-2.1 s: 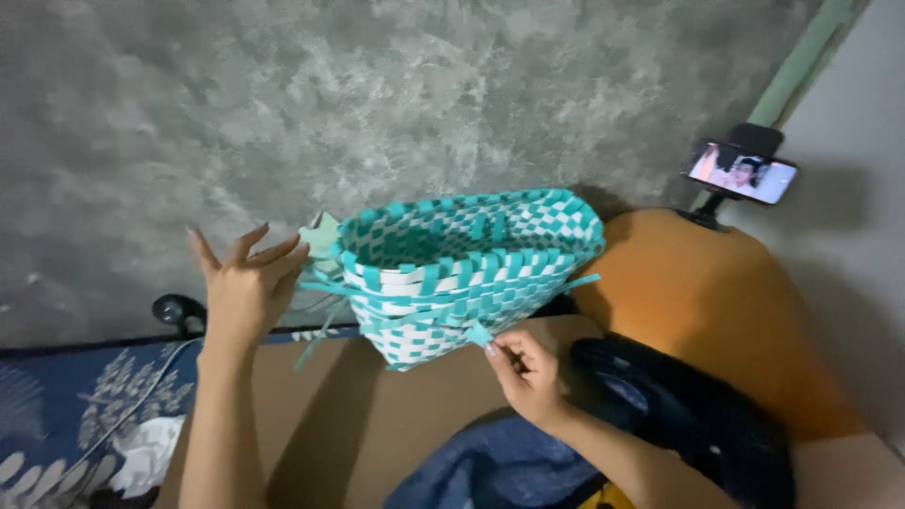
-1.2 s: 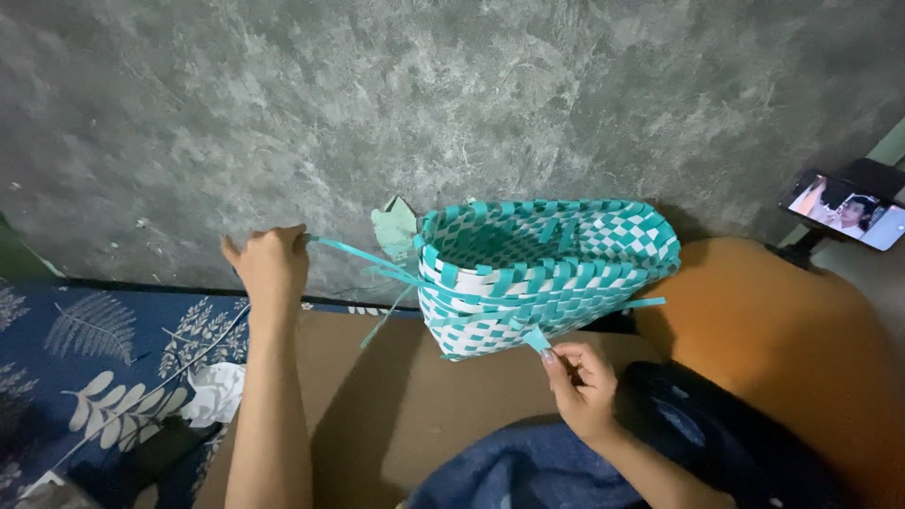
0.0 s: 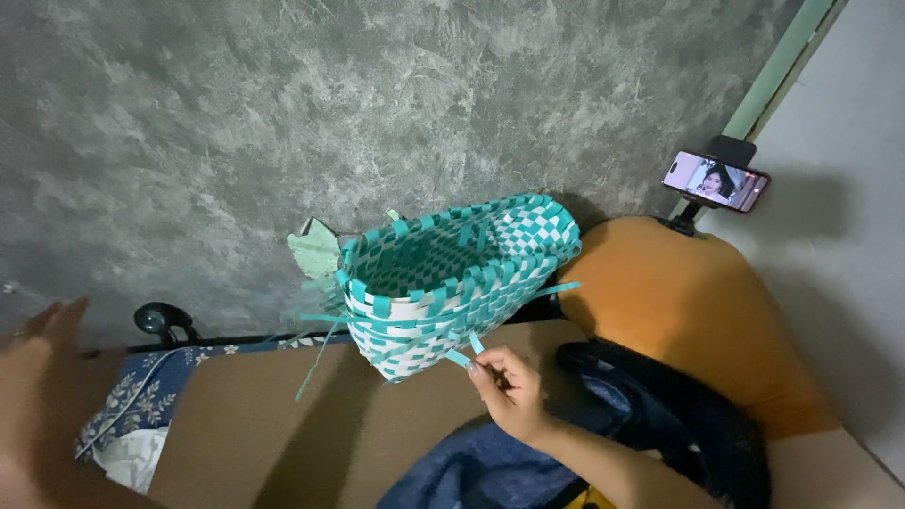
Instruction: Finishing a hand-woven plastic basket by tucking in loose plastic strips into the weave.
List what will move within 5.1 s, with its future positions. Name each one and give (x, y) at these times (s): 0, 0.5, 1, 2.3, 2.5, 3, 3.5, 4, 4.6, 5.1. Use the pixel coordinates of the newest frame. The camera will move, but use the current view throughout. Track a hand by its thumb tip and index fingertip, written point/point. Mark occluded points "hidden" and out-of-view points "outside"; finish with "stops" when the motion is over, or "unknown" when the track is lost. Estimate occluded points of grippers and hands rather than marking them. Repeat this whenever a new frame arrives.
teal and white woven plastic basket: (452, 283) (460, 284) (434, 317) (433, 321) (425, 321) (438, 323) (442, 320) (449, 322) (445, 320) (442, 319)
left hand: (101, 350)/(72, 308) (445, 328)/(439, 279) (423, 339)/(402, 287) (439, 431)/(404, 339) (437, 429)/(404, 320) (454, 423)/(420, 326) (435, 410)/(430, 325) (430, 380)/(436, 322) (424, 440)/(420, 328) (426, 442)/(421, 330)
right hand: (473, 372)/(473, 374) (504, 362)/(504, 361) (488, 364)/(491, 362) (477, 370)/(476, 363) (486, 365)/(492, 356) (455, 405)/(481, 391) outside/(439, 500) (437, 457)/(435, 450) (464, 413)/(474, 415) (465, 403)/(480, 416)

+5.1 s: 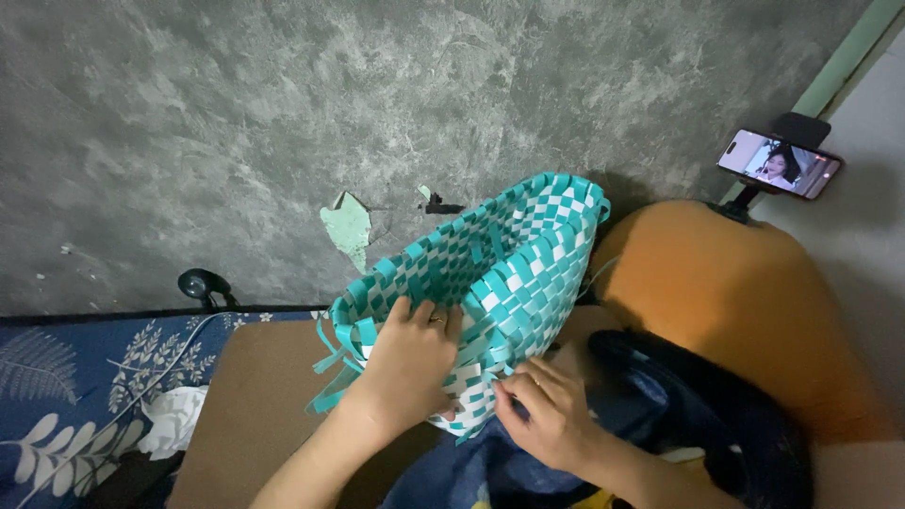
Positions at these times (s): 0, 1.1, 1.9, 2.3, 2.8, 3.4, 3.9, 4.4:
teal and white woven plastic basket: (475, 297) (475, 302) (479, 303) (489, 302) (488, 303) (499, 322) (499, 326) (508, 330)
left hand: (454, 417)/(454, 307) (453, 415)/(460, 308) (430, 371)/(464, 336) (467, 369)/(482, 314) (448, 357)/(479, 304) (463, 393)/(477, 363) (437, 353)/(441, 337) (476, 404)/(480, 383)
right hand: (497, 382)/(512, 397) (500, 376)/(505, 383) (491, 396)/(494, 394) (449, 417)/(482, 416) (445, 441)/(455, 435) (476, 351)/(469, 302) (473, 354)/(463, 315) (496, 350)/(473, 305)

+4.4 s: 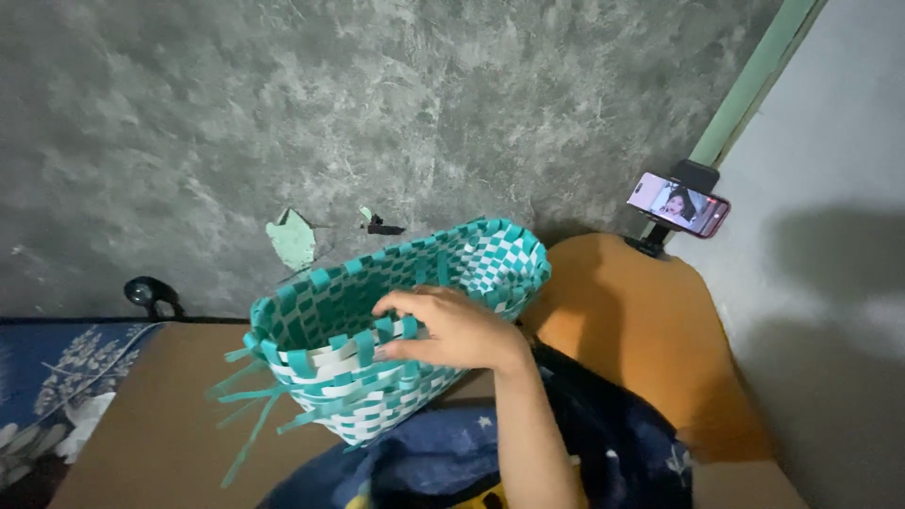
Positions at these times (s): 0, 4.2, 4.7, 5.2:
teal and white woven plastic basket: (396, 332) (427, 331) (426, 333) (408, 330)
right hand: (377, 348)/(370, 310) (394, 358)/(391, 320) (398, 367)/(393, 323) (393, 358)/(383, 327)

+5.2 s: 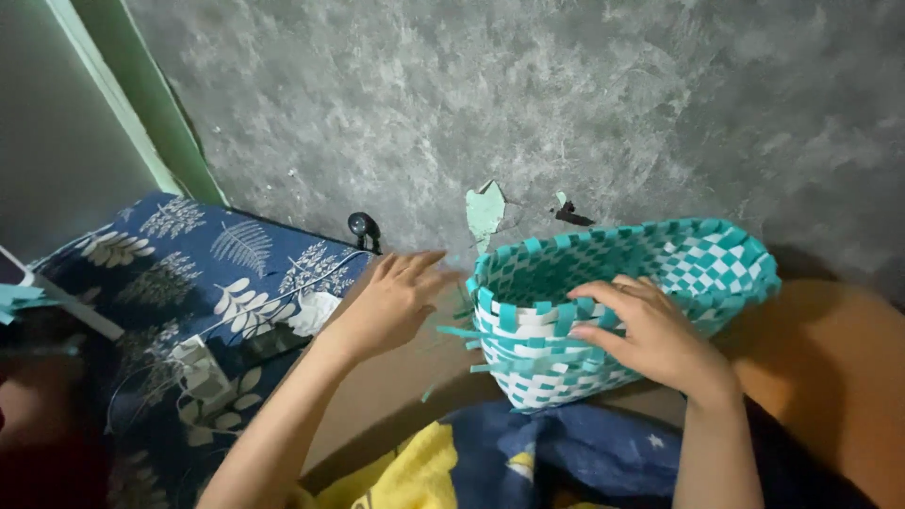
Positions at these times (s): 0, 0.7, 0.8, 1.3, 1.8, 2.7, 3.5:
teal and white woven plastic basket: (601, 311) (575, 301) (572, 295) (589, 294) (577, 299) (579, 289) (554, 282)
long teal plastic strip: hidden hidden hidden hidden (644, 236) (620, 300) (578, 289)
left hand: (434, 303)/(446, 280) (451, 269)/(455, 263) (444, 274)/(439, 267) (396, 242)/(414, 241) (621, 249)/(598, 270) (615, 306)/(607, 313) (562, 292)/(602, 256)
right hand: (581, 332)/(574, 301) (550, 273)/(552, 255) (541, 266)/(544, 254) (551, 262)/(553, 236) (621, 294)/(628, 260) (623, 314)/(610, 286) (604, 302)/(596, 275)

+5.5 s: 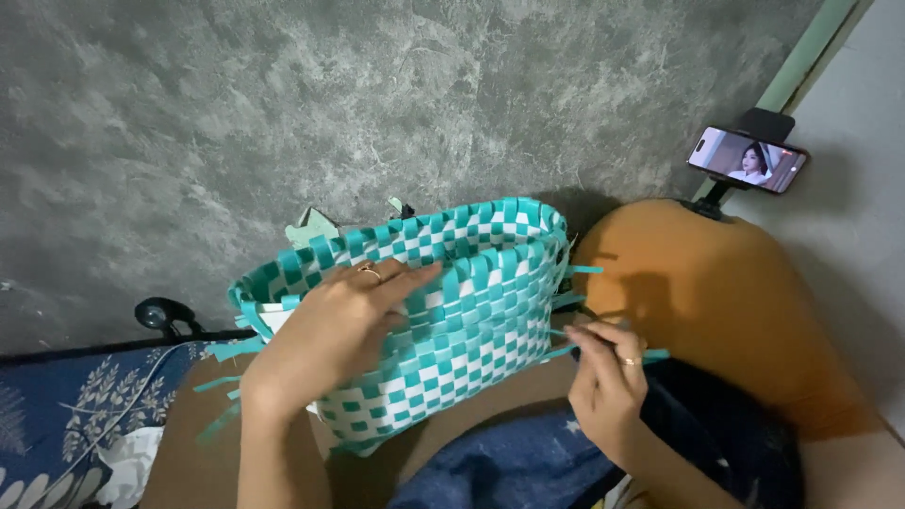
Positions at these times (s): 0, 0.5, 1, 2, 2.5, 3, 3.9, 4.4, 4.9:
teal and white woven plastic basket: (413, 322) (412, 322) (411, 320) (393, 309) stops
long teal plastic strip: (622, 349) (691, 389) (629, 325) (633, 335) (638, 346) (659, 342) (615, 327) (634, 330) (634, 327)
left hand: (368, 319)/(437, 265) (419, 333)/(430, 251) (411, 330)/(438, 257) (465, 322)/(444, 249) (453, 297)/(454, 234) (462, 308)/(459, 249) (468, 312)/(469, 254) (466, 373)/(451, 258) (468, 369)/(446, 286)
right hand: (587, 343)/(575, 330) (624, 393)/(633, 386) (558, 344)/(543, 335) (565, 333)/(557, 315) (567, 329)/(557, 314) (543, 327)/(545, 331) (493, 359)/(506, 364) (540, 332)/(539, 339) (537, 332)/(537, 343)

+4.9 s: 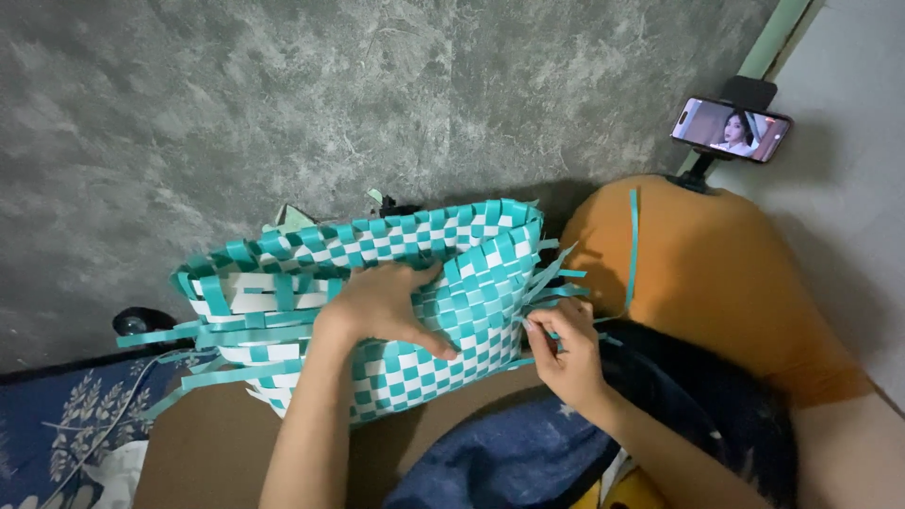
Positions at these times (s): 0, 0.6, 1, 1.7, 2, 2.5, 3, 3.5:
long teal plastic strip: (626, 308) (617, 303) (630, 302) (617, 283) (612, 283) (606, 285) (585, 285) (568, 307)
right hand: (528, 319)/(529, 331) (520, 325)/(522, 330) (525, 319)/(525, 321) (520, 321)/(525, 326) (515, 321)/(516, 324) (518, 323)/(522, 329) (523, 320)/(525, 321) (503, 347)/(502, 339)

